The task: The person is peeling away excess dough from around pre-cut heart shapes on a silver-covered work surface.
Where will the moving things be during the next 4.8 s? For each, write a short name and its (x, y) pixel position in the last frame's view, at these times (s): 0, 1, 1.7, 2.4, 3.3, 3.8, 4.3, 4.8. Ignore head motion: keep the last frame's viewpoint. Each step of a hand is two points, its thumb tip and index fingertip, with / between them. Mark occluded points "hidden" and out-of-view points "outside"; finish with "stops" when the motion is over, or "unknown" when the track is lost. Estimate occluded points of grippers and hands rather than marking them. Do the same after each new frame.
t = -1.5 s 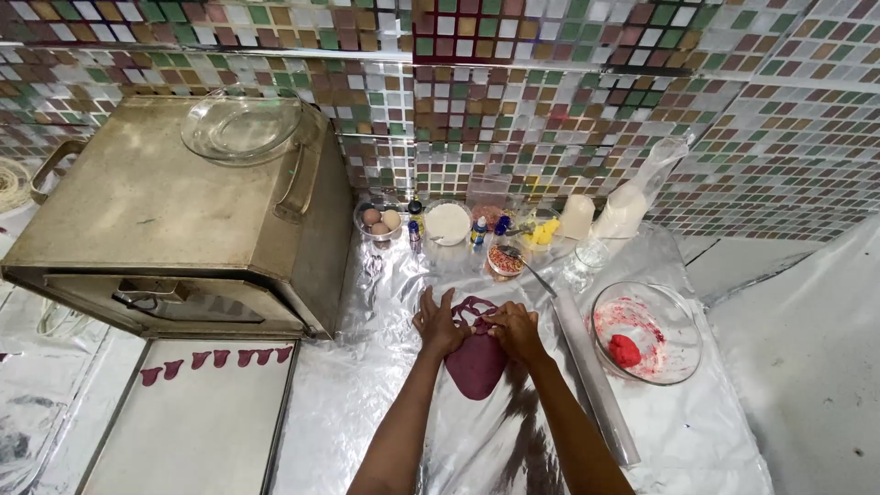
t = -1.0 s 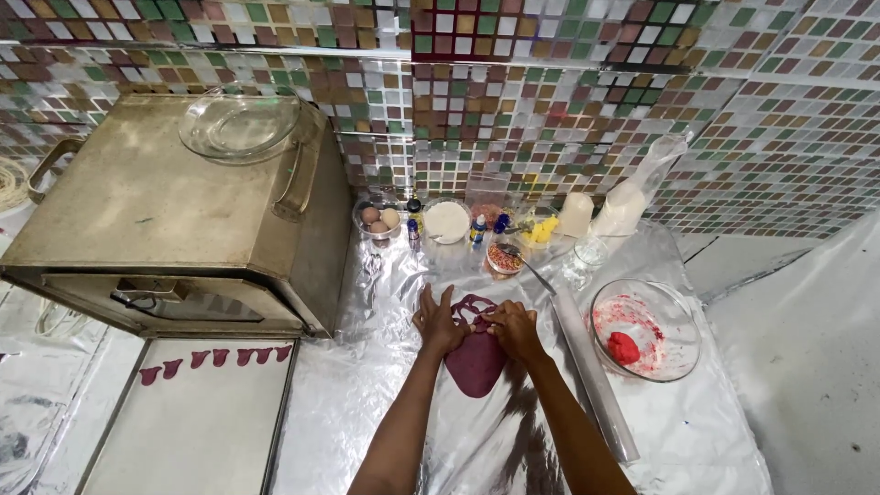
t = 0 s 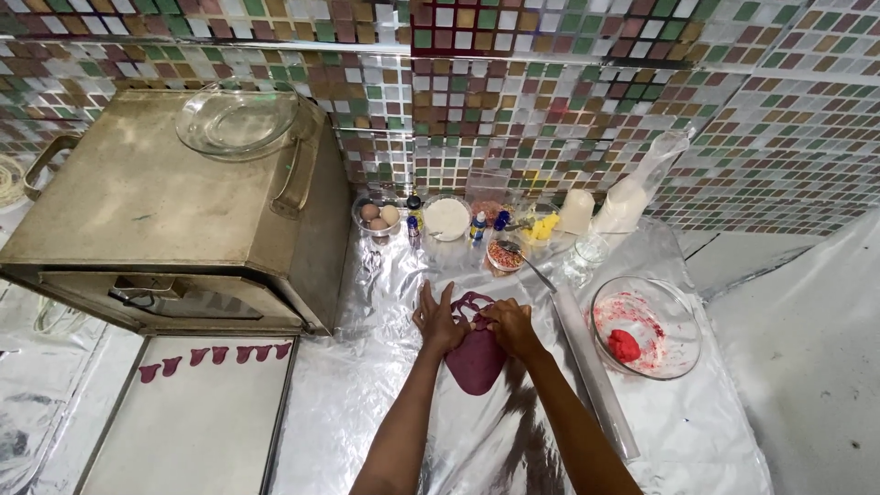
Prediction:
small metal cookie cutter: (478, 322) (480, 320) (477, 322) (478, 321) (478, 321) (482, 317) (511, 308) hidden
left hand: (475, 326)/(451, 284) (481, 330)/(454, 286) (480, 329)/(453, 284) (479, 328)/(452, 282) (478, 327)/(452, 282) (469, 322)/(455, 286) (468, 317)/(463, 301) (467, 325)/(463, 320)
right hand: (486, 326)/(480, 316) (492, 315)/(493, 321) (489, 318)/(491, 320) (488, 320)/(489, 322) (489, 318)/(490, 320) (490, 314)/(494, 318) (526, 306)/(527, 310) (490, 319)/(484, 319)

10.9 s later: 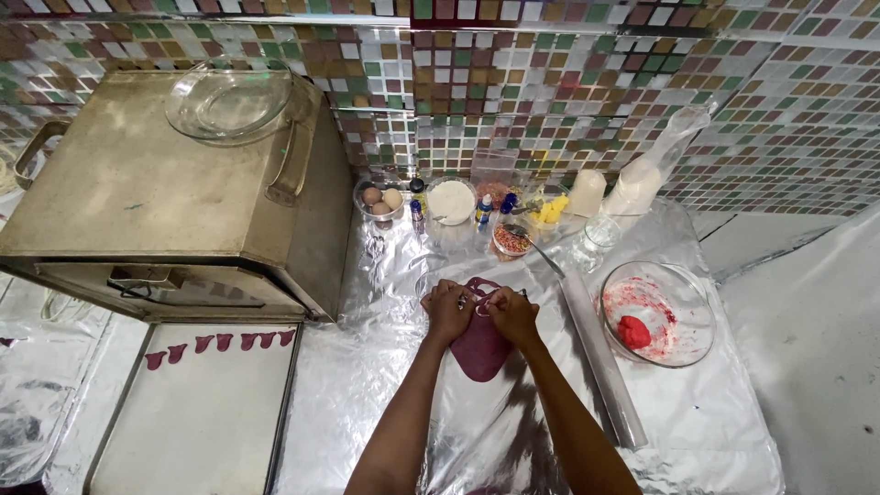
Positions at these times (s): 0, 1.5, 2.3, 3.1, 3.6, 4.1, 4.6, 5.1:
small purple dough cutout: (474, 302) (438, 311) (272, 366) (274, 357) stops
left hand: (473, 300)/(470, 298) (447, 318)/(444, 302) (279, 363)/(281, 358) (277, 356)/(280, 354) (280, 354)/(278, 355) (279, 356)/(278, 354) (278, 354)/(269, 356) (271, 350)/(264, 360)
right hand: (487, 307)/(492, 303) (502, 310)/(493, 302) (514, 314)/(504, 306) stops

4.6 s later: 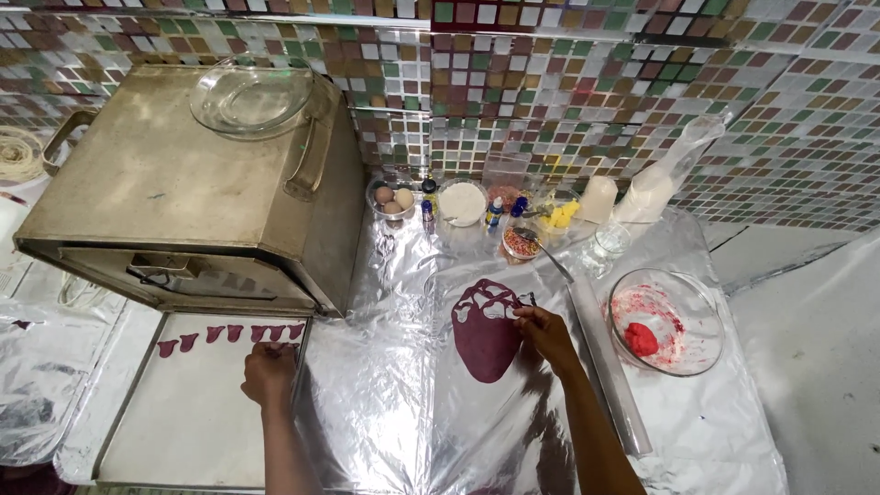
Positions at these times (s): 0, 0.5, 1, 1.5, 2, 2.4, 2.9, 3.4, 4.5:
small metal cookie cutter: (528, 300) (528, 300) (528, 300) (530, 302) (518, 305) (473, 317) stops
left hand: (288, 348)/(279, 351) (281, 345)/(274, 354) (275, 345)/(270, 351) (408, 317)/(403, 325) (448, 313)/(447, 304) (472, 317)/(468, 318) (468, 322)/(463, 328) (467, 325)/(461, 327) (467, 318)/(461, 315)
right hand: (520, 321)/(511, 311) (525, 320)/(516, 311) (539, 308)/(533, 301) (528, 310)/(529, 290) (512, 313)/(522, 296) (481, 328)/(483, 310) (485, 316)/(479, 307) (485, 324)/(470, 309) (491, 321)/(491, 322)

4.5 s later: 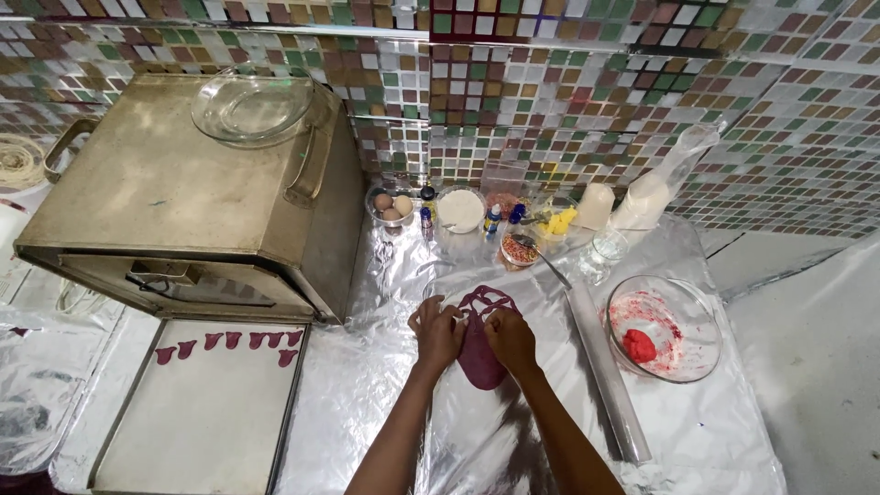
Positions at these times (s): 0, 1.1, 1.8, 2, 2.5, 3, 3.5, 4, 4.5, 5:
right hand: (489, 326)/(489, 327) (485, 324)/(485, 326) (487, 330)/(474, 317) stops

